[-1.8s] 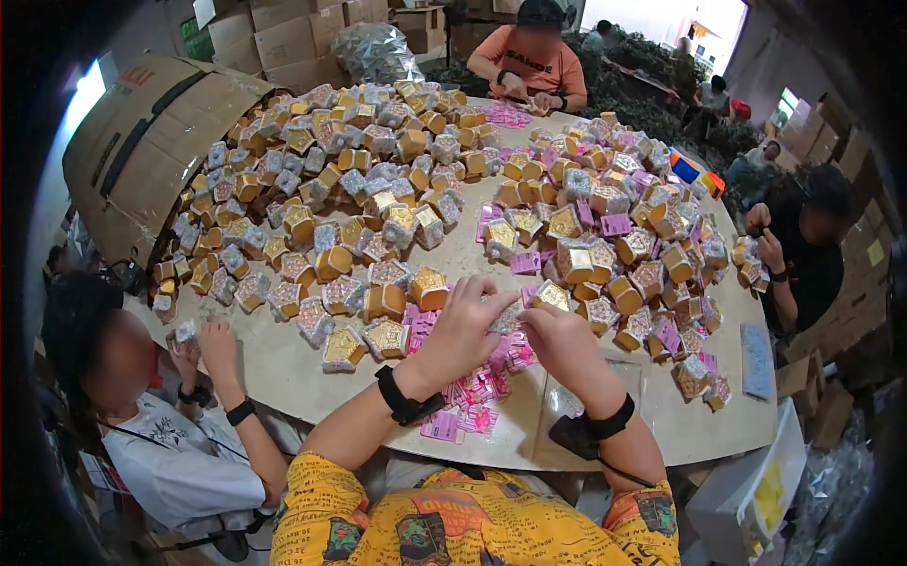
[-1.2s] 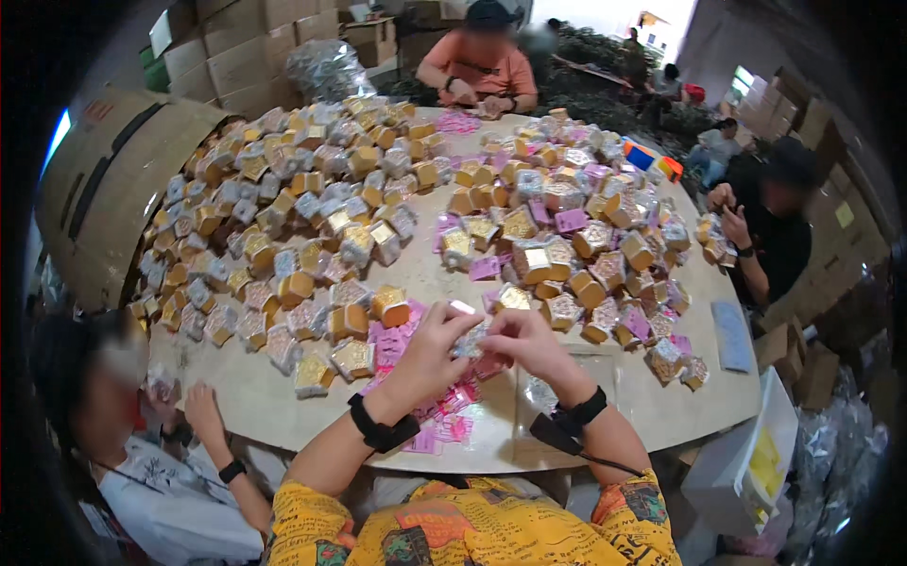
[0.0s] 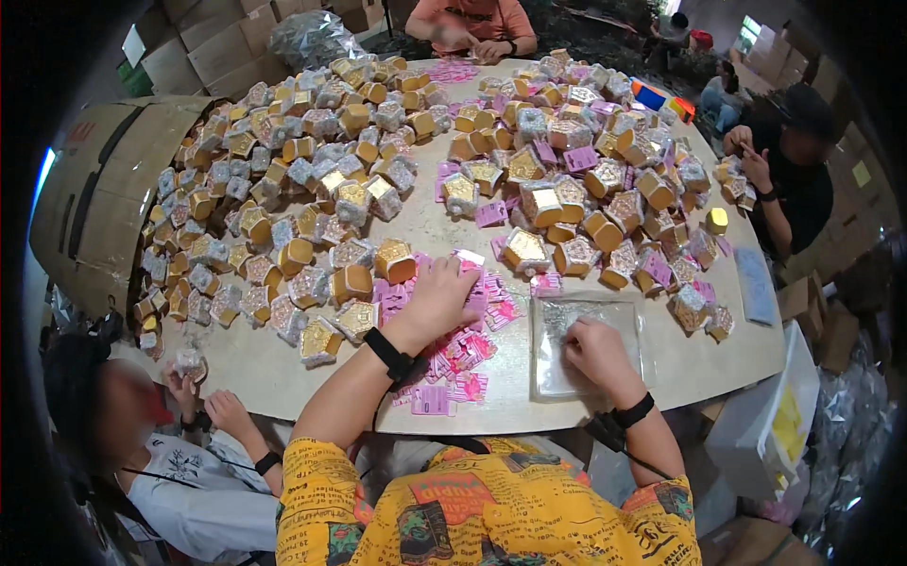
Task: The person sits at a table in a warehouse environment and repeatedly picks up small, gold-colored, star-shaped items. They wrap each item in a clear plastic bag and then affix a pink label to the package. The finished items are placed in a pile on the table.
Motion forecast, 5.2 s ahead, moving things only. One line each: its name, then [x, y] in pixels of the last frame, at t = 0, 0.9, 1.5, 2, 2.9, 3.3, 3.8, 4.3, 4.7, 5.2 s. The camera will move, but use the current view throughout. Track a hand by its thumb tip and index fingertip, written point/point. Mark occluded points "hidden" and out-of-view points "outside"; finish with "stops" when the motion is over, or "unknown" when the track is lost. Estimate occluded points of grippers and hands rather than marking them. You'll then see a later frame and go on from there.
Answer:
pink paper tag: hidden hidden [503, 293] [509, 305] [517, 314] [511, 332] [503, 347] [501, 357] [482, 348] [480, 354]
left hand: [472, 315]/[474, 276] [500, 326]/[494, 299] [483, 297]/[481, 289] [485, 305]/[486, 298] [511, 326]/[520, 319] [510, 332]/[513, 326] [502, 336]/[504, 328] [489, 352]/[513, 329] [473, 362]/[473, 349] [489, 341]/[484, 339]
right hand: [571, 342]/[574, 342] [582, 333]/[581, 329] [585, 331]/[585, 328] [564, 336]/[561, 334] [547, 341]/[536, 315] [526, 325]/[522, 321] [521, 328]/[514, 324] [501, 350]/[497, 351] [488, 360]/[486, 349] [507, 355]/[502, 343]

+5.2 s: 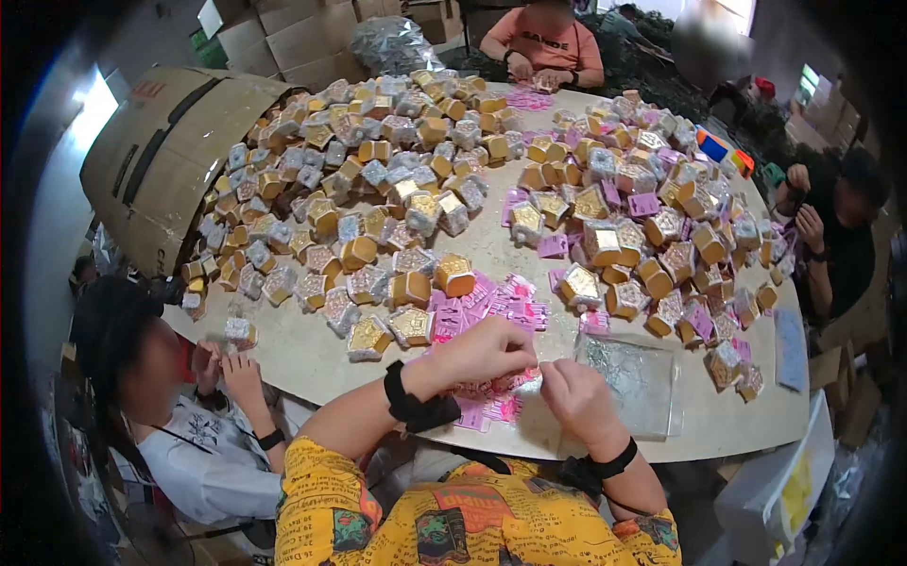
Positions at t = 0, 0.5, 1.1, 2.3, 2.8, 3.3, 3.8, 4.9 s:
gold house-shaped ornament: [453, 275] [467, 280] [484, 287] [498, 318] [501, 320] [507, 321] [507, 333] hidden
pink paper tag: [522, 376] [524, 369] [524, 322] [522, 341] [521, 344] [524, 346] hidden hidden
left hand: [533, 366]/[527, 363] [473, 269]/[458, 253] [456, 293]/[483, 268] [498, 342]/[502, 296] [497, 345]/[504, 298] [499, 343]/[513, 305] [507, 354]/[515, 314] [430, 359]/[430, 324]
right hand: [547, 382]/[544, 370] [553, 373]/[552, 364] [556, 336]/[554, 326] [539, 331]/[538, 323] [540, 333]/[543, 328] [540, 337]/[547, 333] [537, 339]/[542, 345] [593, 373]/[594, 366]

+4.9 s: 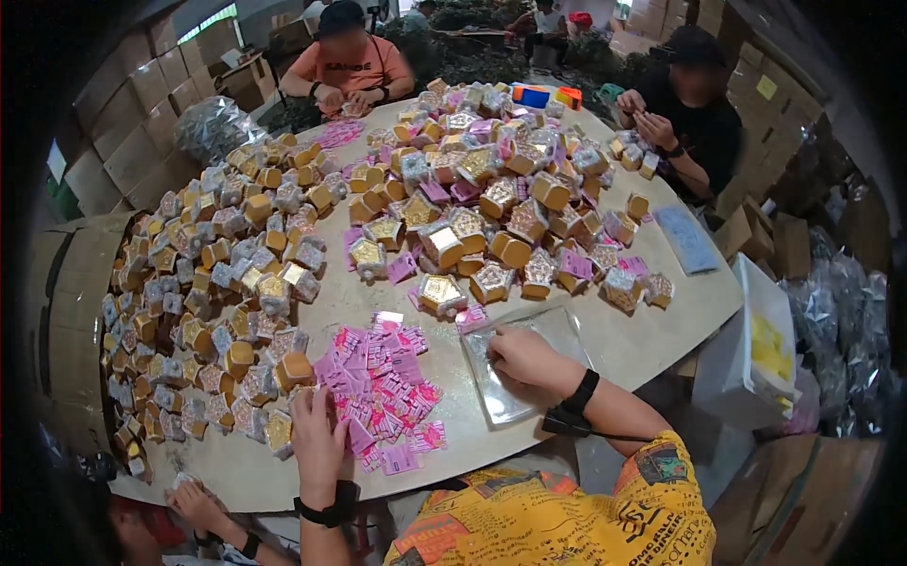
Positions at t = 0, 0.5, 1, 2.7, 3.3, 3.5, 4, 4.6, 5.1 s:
pink paper tag: hidden hidden hidden hidden [384, 384] [403, 384] [416, 371] hidden hidden
left hand: [345, 423]/[327, 393] [365, 417]/[350, 391] [377, 407]/[368, 387] [382, 391]/[377, 388] [380, 394]/[376, 381] [394, 398]/[388, 387] [409, 391]/[404, 380] [432, 379]/[425, 367] [512, 291]/[501, 292]
right hand: [500, 362]/[498, 356] [517, 347]/[517, 342] [522, 340]/[524, 335] [416, 373]/[419, 370] [404, 370]/[405, 372] [406, 365]/[405, 366] [421, 358]/[419, 361] [444, 346]/[443, 349] [486, 332]/[477, 333]

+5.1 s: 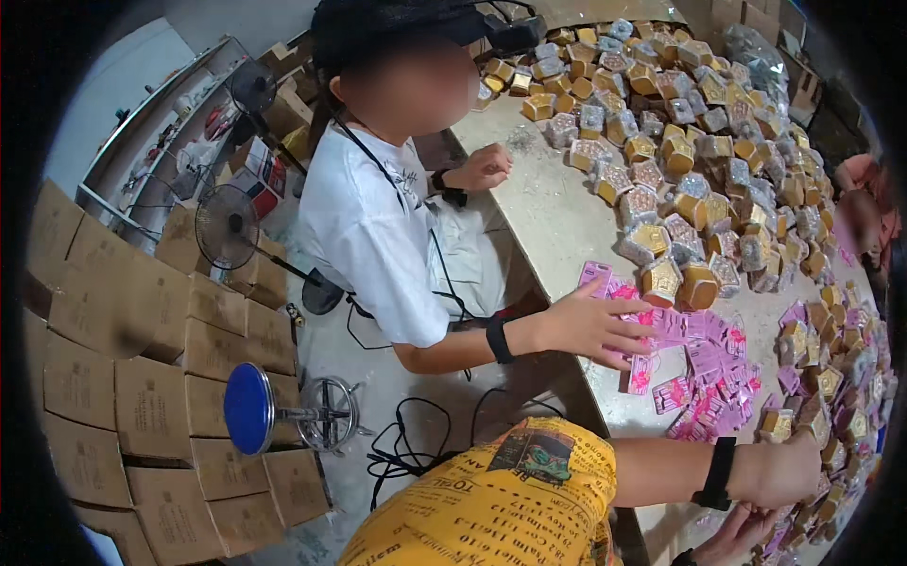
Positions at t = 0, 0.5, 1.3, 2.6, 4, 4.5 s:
gold house-shaped ornament: [697, 287] [697, 287] [697, 287] [733, 367] [736, 384] [738, 398]
pink paper tag: hidden hidden [743, 468] [752, 411] hidden hidden
left hand: [781, 499]/[782, 489] [756, 489]/[769, 481] [705, 463]/[695, 464] [717, 376]/[757, 324] [713, 377]/[754, 367] [721, 396]/[754, 381]
right hand: [767, 493]/[769, 487] [755, 488]/[750, 491] [704, 487]/[720, 464] [756, 423]/[763, 424] [748, 429]/[753, 425] [748, 441]/[753, 438]

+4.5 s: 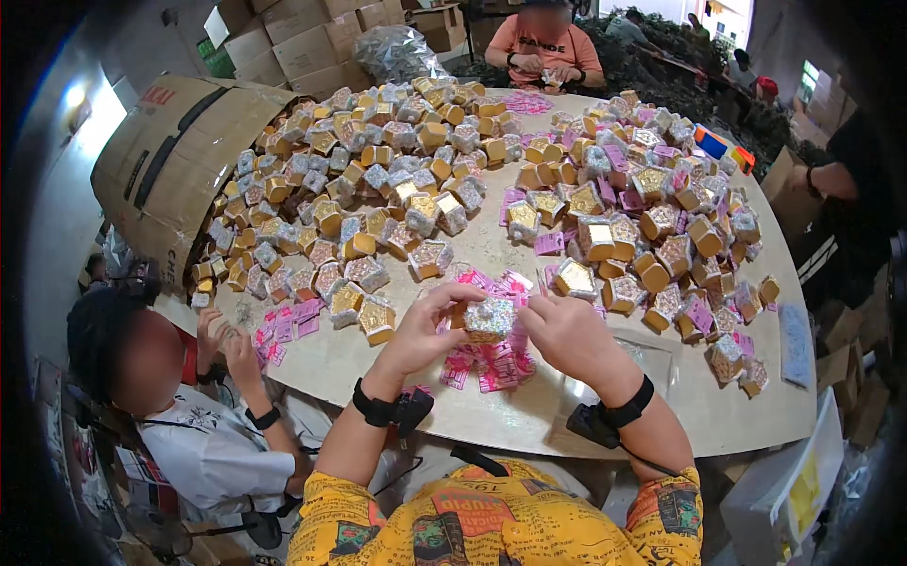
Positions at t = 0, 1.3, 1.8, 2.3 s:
gold house-shaped ornament: [488, 320] [517, 330] [524, 329] hidden
left hand: [469, 338]/[481, 298] [494, 349]/[511, 304] [509, 352]/[514, 301] [425, 400]/[411, 342]
right hand: [533, 330]/[534, 324] [553, 330]/[557, 332] [553, 323]/[558, 328] [620, 367]/[624, 345]

